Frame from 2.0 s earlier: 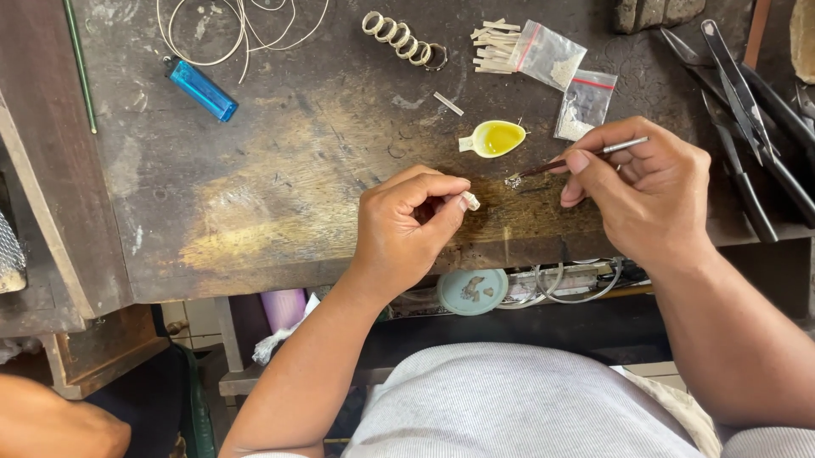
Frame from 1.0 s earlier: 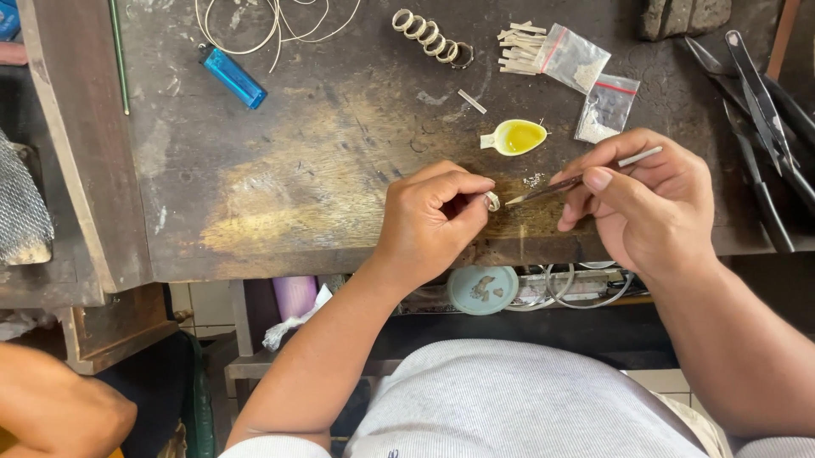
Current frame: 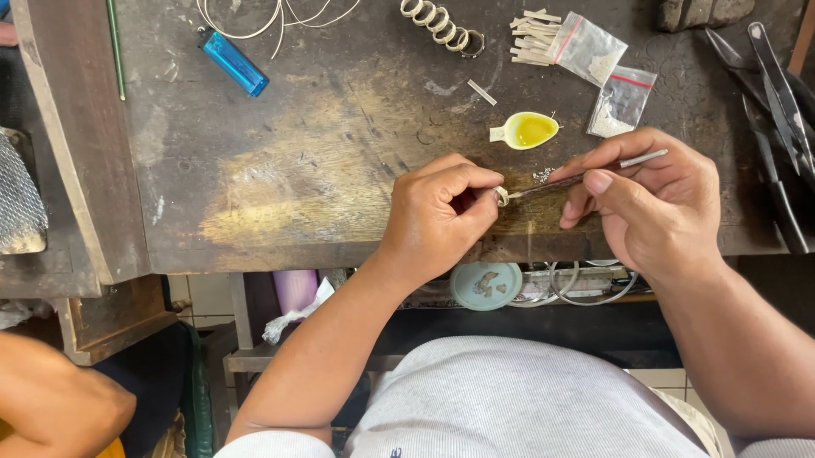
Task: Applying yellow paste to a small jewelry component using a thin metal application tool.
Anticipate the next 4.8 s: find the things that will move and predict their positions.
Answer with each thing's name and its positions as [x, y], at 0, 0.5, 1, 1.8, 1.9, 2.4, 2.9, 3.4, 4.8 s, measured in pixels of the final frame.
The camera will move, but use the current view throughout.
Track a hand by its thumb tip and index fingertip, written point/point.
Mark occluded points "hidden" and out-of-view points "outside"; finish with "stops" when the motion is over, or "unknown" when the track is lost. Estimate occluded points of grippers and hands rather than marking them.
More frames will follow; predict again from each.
thin brown and silver applicator brush: [588, 174] [588, 175] [589, 175] [589, 175] [592, 175] [588, 175] [587, 175] [618, 159] [587, 176]
right hand: [587, 175]/[585, 168] [585, 176]/[582, 169] [584, 175]/[581, 169] [586, 176]/[584, 169] [591, 175]/[588, 168] [588, 168]/[584, 171] [585, 170]/[584, 171] [607, 148]/[609, 153] [592, 167]/[588, 172]

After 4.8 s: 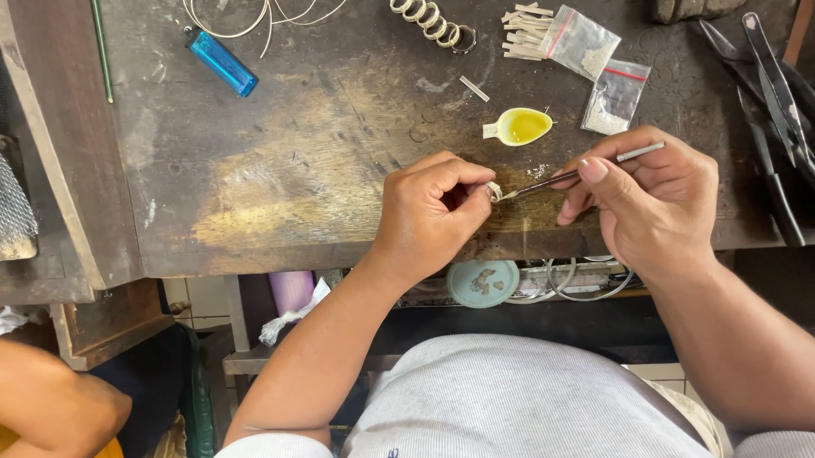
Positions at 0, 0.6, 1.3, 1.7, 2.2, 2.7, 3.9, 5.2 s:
small silver ring: [493, 192] [495, 193] [493, 191] [494, 192] [494, 192] [494, 192] [484, 182] [483, 176]
thin brown and silver applicator brush: [582, 172] [581, 172] [586, 173] [584, 173] [584, 172] [585, 172] [601, 158] [741, 123]
right hand: [587, 162]/[583, 167] [582, 167]/[582, 167] [587, 168]/[585, 170] [583, 173]/[581, 168] [584, 171]/[582, 167] [585, 169]/[584, 167] [606, 147]/[605, 155] [725, 108]/[639, 110]

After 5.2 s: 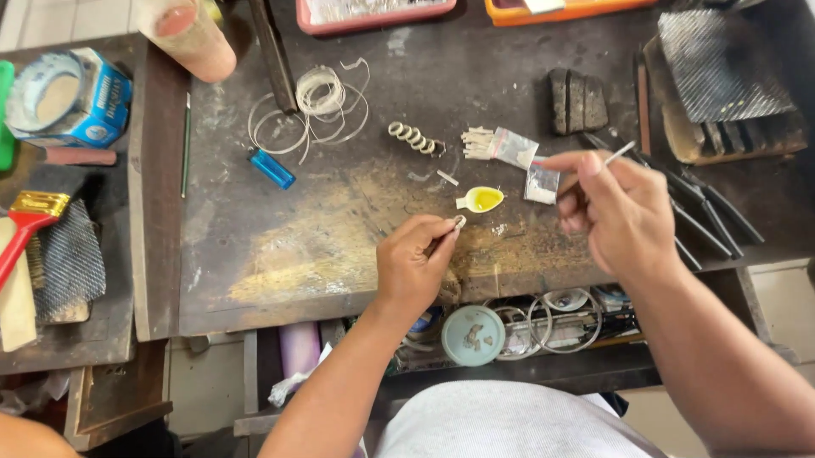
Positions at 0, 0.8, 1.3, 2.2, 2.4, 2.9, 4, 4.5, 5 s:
thin brown and silver applicator brush: [596, 169] [540, 175] [539, 176] [523, 206] [519, 210] [514, 212] [535, 181] [535, 182] [532, 198]
right hand: [583, 161]/[544, 169] [536, 169]/[533, 174] [534, 166]/[528, 174] [519, 200]/[516, 205] [513, 206]/[510, 208] [508, 206]/[506, 210] [530, 173]/[528, 180] [530, 175]/[528, 180] [533, 188]/[530, 199]

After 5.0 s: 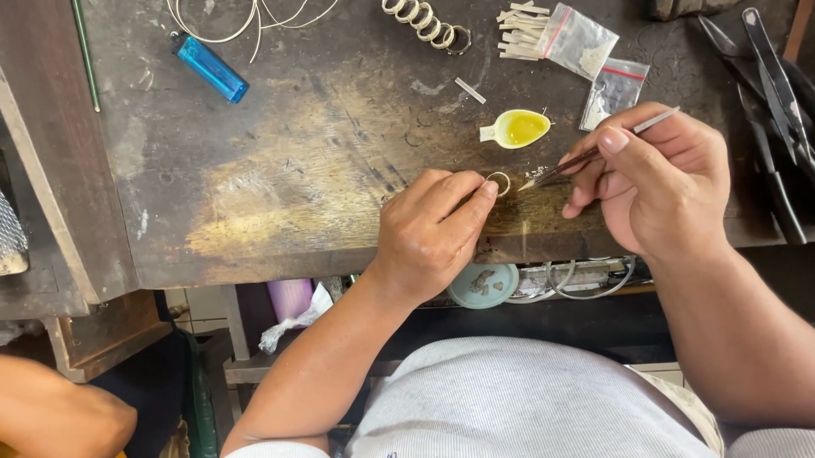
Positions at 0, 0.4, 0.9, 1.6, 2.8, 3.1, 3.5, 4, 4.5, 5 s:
thin brown and silver applicator brush: [599, 149] [586, 155] [586, 155] [619, 139] [584, 156] stops
right hand: [605, 134]/[595, 148] [585, 141]/[578, 153] [586, 138]/[579, 154] [613, 121]/[607, 140] [583, 150]/[571, 163] [575, 152]/[563, 170] [578, 154]/[567, 164] [580, 150]/[570, 162] [578, 148]/[570, 164] [583, 148]/[576, 159]

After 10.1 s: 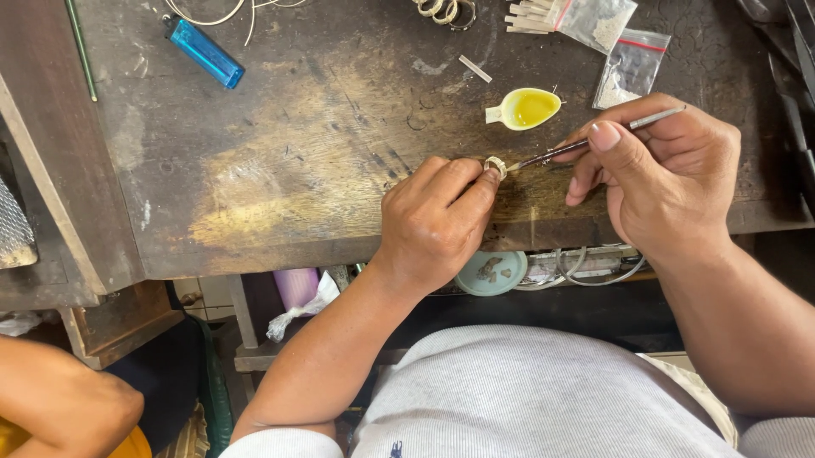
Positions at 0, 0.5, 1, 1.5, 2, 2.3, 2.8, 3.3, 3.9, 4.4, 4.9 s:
thin brown and silver applicator brush: [595, 139] [593, 141] [593, 141] [628, 123] [622, 123] [626, 120] [601, 139] [595, 143] stops
right hand: [594, 127]/[586, 137] [590, 129]/[583, 139] [592, 130]/[584, 140] [614, 105]/[614, 126] [610, 99]/[613, 122] [614, 99]/[614, 120] [599, 129]/[592, 141] [590, 133]/[581, 145] [589, 136]/[582, 147] [590, 135]/[584, 147] [587, 135]/[578, 160]

